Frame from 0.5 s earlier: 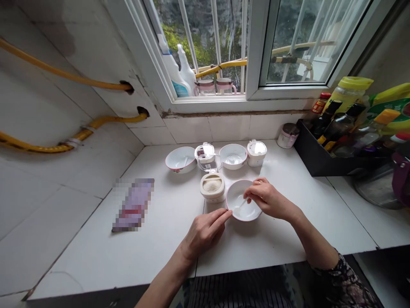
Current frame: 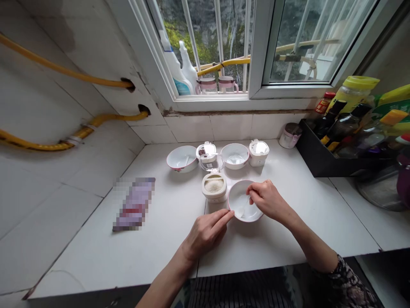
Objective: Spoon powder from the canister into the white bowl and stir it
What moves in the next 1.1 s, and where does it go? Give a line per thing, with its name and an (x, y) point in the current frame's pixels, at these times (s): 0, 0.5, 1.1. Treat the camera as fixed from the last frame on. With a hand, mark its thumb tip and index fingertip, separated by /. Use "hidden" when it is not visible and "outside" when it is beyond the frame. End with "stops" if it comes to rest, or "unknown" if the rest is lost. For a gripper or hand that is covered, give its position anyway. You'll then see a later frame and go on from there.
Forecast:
small clear plastic spoon: (245, 208) (241, 200) (236, 173)
right hand: (254, 191)/(247, 199) (251, 188)/(247, 193) (252, 167)/(246, 168)

